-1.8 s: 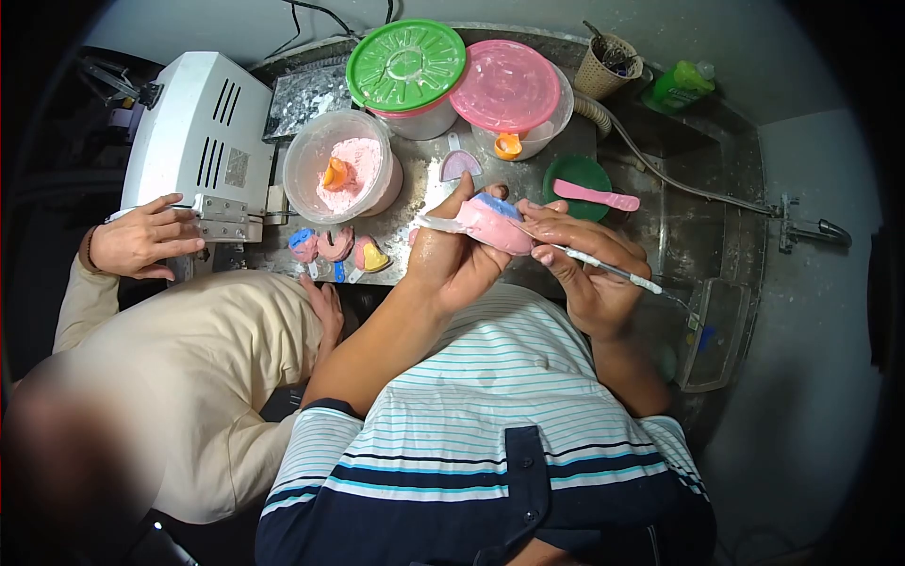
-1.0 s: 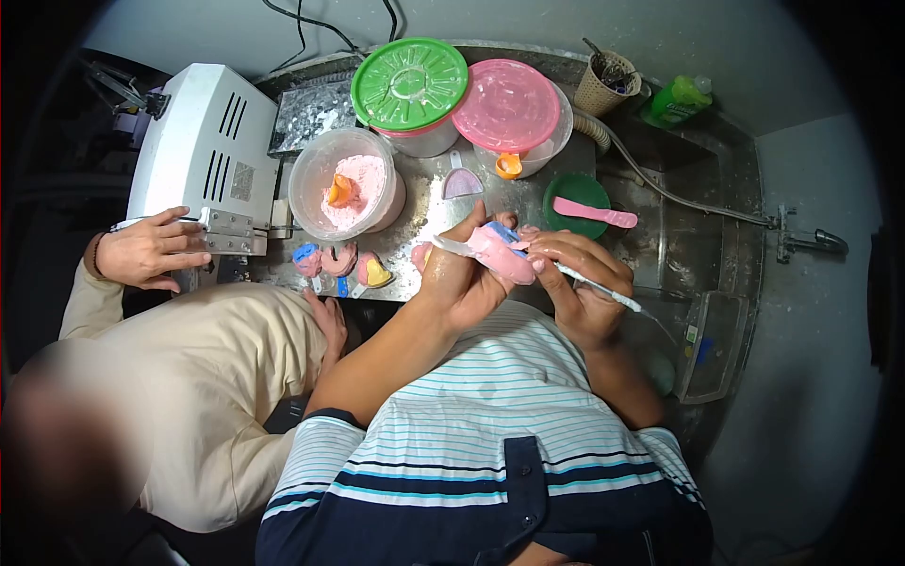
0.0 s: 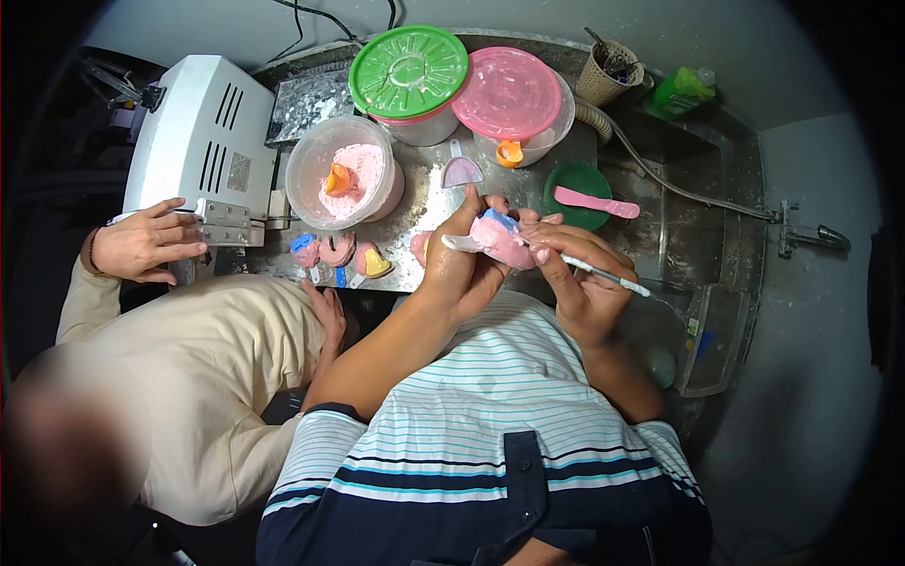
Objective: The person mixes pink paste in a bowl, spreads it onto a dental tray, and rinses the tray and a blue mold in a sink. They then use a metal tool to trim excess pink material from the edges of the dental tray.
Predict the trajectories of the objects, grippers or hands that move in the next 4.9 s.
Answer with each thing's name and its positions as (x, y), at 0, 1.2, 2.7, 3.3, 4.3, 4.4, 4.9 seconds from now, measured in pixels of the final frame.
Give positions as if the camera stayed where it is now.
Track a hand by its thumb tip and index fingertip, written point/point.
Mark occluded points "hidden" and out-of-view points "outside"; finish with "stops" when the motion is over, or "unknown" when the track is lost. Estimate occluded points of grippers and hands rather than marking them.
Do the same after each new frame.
dental tray with pink impression paste: (499, 242) (491, 241) (562, 238) (671, 207) (734, 218) (736, 216) (742, 212)
blue dental mold: (502, 219) (493, 223) (584, 230) (689, 213) (752, 231) (754, 229) (757, 224)
metal carving tool with white grip: (601, 273) (586, 263) hidden hidden hidden hidden hidden
left hand: (468, 184)/(506, 206) (452, 189)/(492, 207) (553, 176)/(592, 217) (680, 155)/(692, 203) (749, 207)/(748, 223) stops
right hand: (542, 250)/(543, 237) (524, 233)/(523, 227) (591, 278)/(603, 260) (691, 253)/(707, 236) (760, 247)/(771, 227) stops

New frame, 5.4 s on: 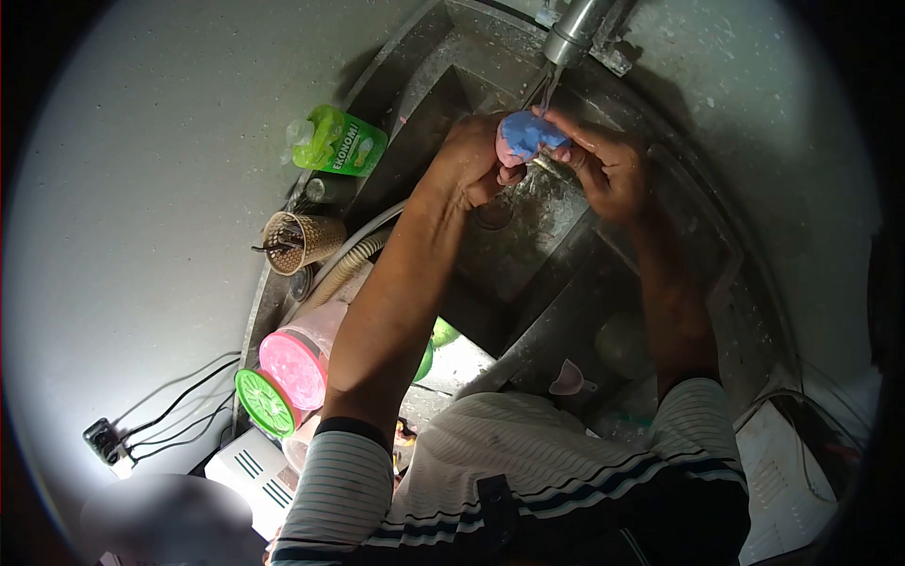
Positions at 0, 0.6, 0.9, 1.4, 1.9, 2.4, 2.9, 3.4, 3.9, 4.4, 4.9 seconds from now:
dental tray with pink impression paste: (505, 146) (507, 149) (507, 163) (509, 159) (503, 159) (500, 158) (507, 177) (508, 185) (505, 184) (508, 183) (513, 181)
blue dental mold: (530, 134) (531, 137) (532, 152) (527, 160) (523, 158) (520, 157) (528, 166) (531, 175) (529, 172) (533, 171) (538, 169)
left hand: (512, 122)/(532, 128) (511, 124)/(532, 129) (495, 116)/(515, 128) (486, 113)/(503, 137) (476, 113)/(497, 142) (472, 115)/(494, 141) (490, 115)/(505, 152) (504, 127)/(508, 168) (506, 121)/(511, 163) stops
right hand: (565, 142)/(546, 111) (567, 143)/(545, 111) (555, 164)/(539, 123) (531, 203)/(533, 129) (531, 195)/(529, 127) (527, 197)/(527, 128) (559, 189)/(541, 135) (555, 194)/(524, 139) (561, 184)/(526, 142) (562, 184)/(532, 139) (577, 180)/(538, 140)

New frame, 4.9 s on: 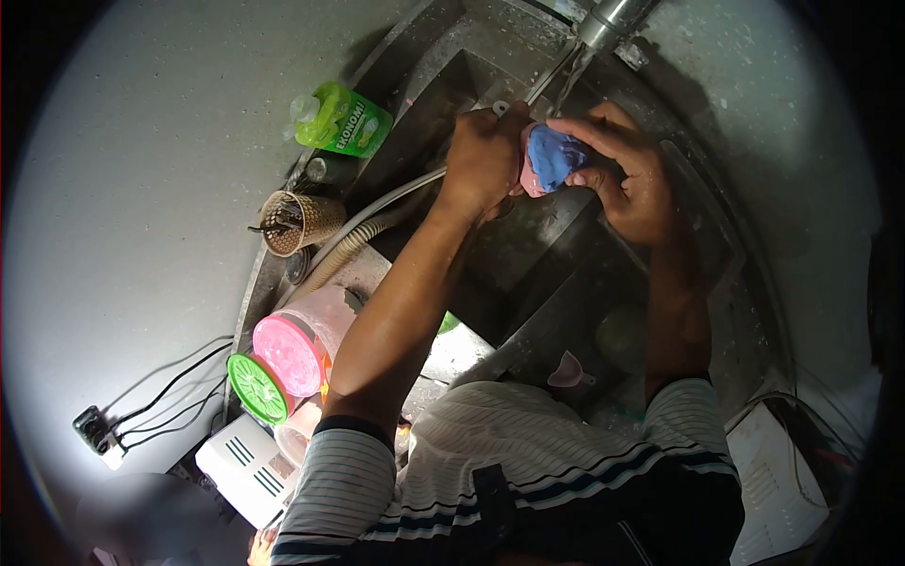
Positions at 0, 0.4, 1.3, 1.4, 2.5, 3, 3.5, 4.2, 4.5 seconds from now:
dental tray with pink impression paste: (527, 167) (551, 155) (549, 143) (548, 142) (544, 145) (541, 144) (540, 147) (534, 145) (554, 132)
blue dental mold: (554, 156) (575, 146) (570, 135) (568, 134) (563, 136) (563, 135) (562, 138) (557, 138) (600, 137)
left hand: (525, 104)/(531, 150) (543, 97)/(549, 136) (540, 91)/(531, 119) (535, 90)/(531, 121) (533, 82)/(527, 122) (531, 84)/(526, 124) (530, 88)/(527, 127) (522, 89)/(534, 127) (521, 106)/(547, 119)
right hand: (593, 170)/(557, 126) (608, 163)/(579, 116) (573, 171)/(565, 108) (571, 169)/(564, 107) (568, 171)/(561, 106) (564, 170)/(561, 107) (565, 174)/(557, 112) (563, 173)/(565, 106) (604, 180)/(613, 103)

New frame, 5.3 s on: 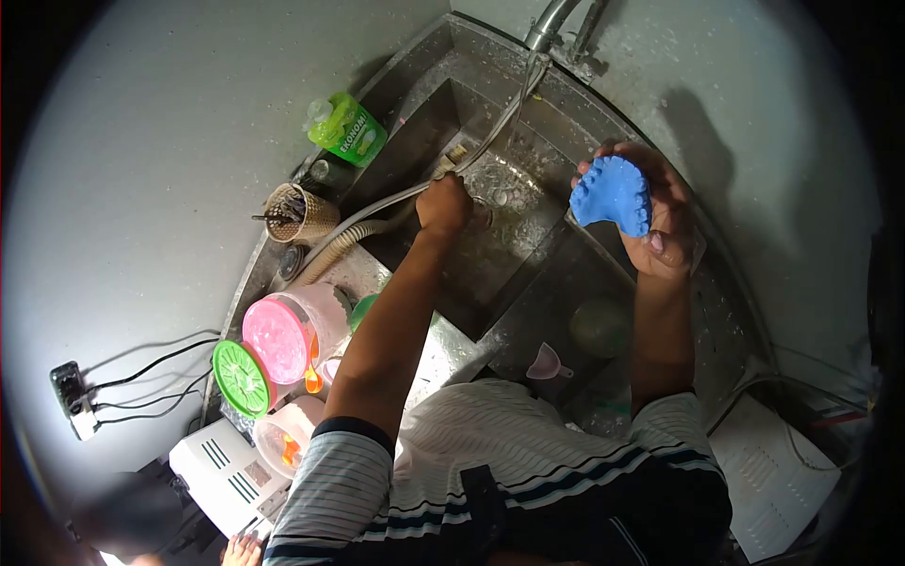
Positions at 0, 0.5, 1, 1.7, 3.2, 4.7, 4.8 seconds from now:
dental tray with pink impression paste: (496, 170) (475, 197) (396, 285) (379, 341) (350, 511) (346, 503) (346, 503)
blue dental mold: (612, 194) (626, 194) (580, 196) (591, 242) (363, 423) stops
left hand: (459, 189)/(454, 190) (447, 166)/(460, 183) (357, 246)/(376, 249) (346, 336)/(369, 335) (328, 508)/(333, 500) (325, 494)/(334, 495) (326, 495)/(335, 496)
right hand: (653, 240)/(617, 142) (666, 239)/(630, 146) (632, 230)/(592, 142) (646, 257)/(592, 191) (376, 385)/(370, 375) (301, 491)/(285, 467) (303, 504)/(294, 485)

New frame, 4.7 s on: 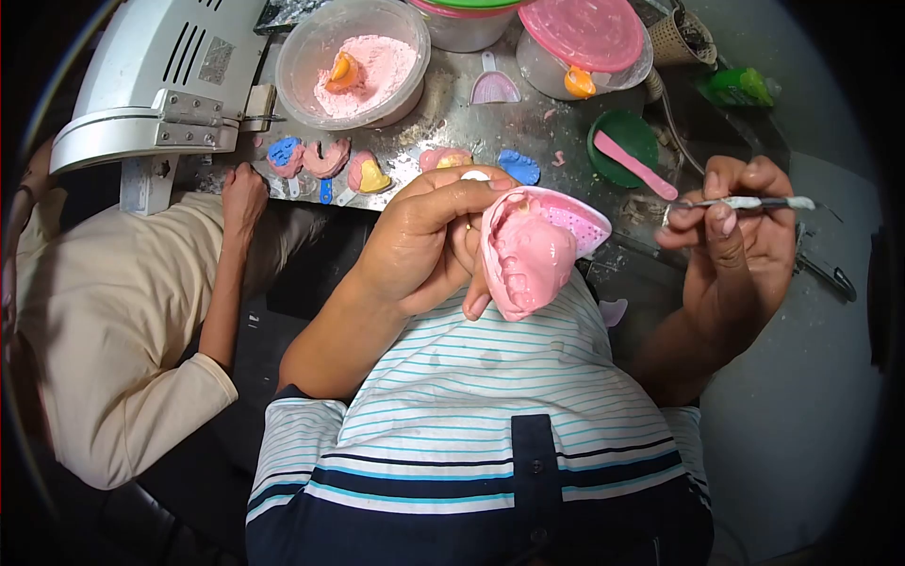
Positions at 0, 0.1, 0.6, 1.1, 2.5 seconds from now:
metal carving tool with white grip: (756, 202) (728, 218) (675, 207) (679, 218) (675, 232)
right hand: (730, 213)/(741, 167) (704, 220)/(716, 183) (605, 219)/(625, 195) (600, 221)/(614, 200) (616, 231)/(628, 213)

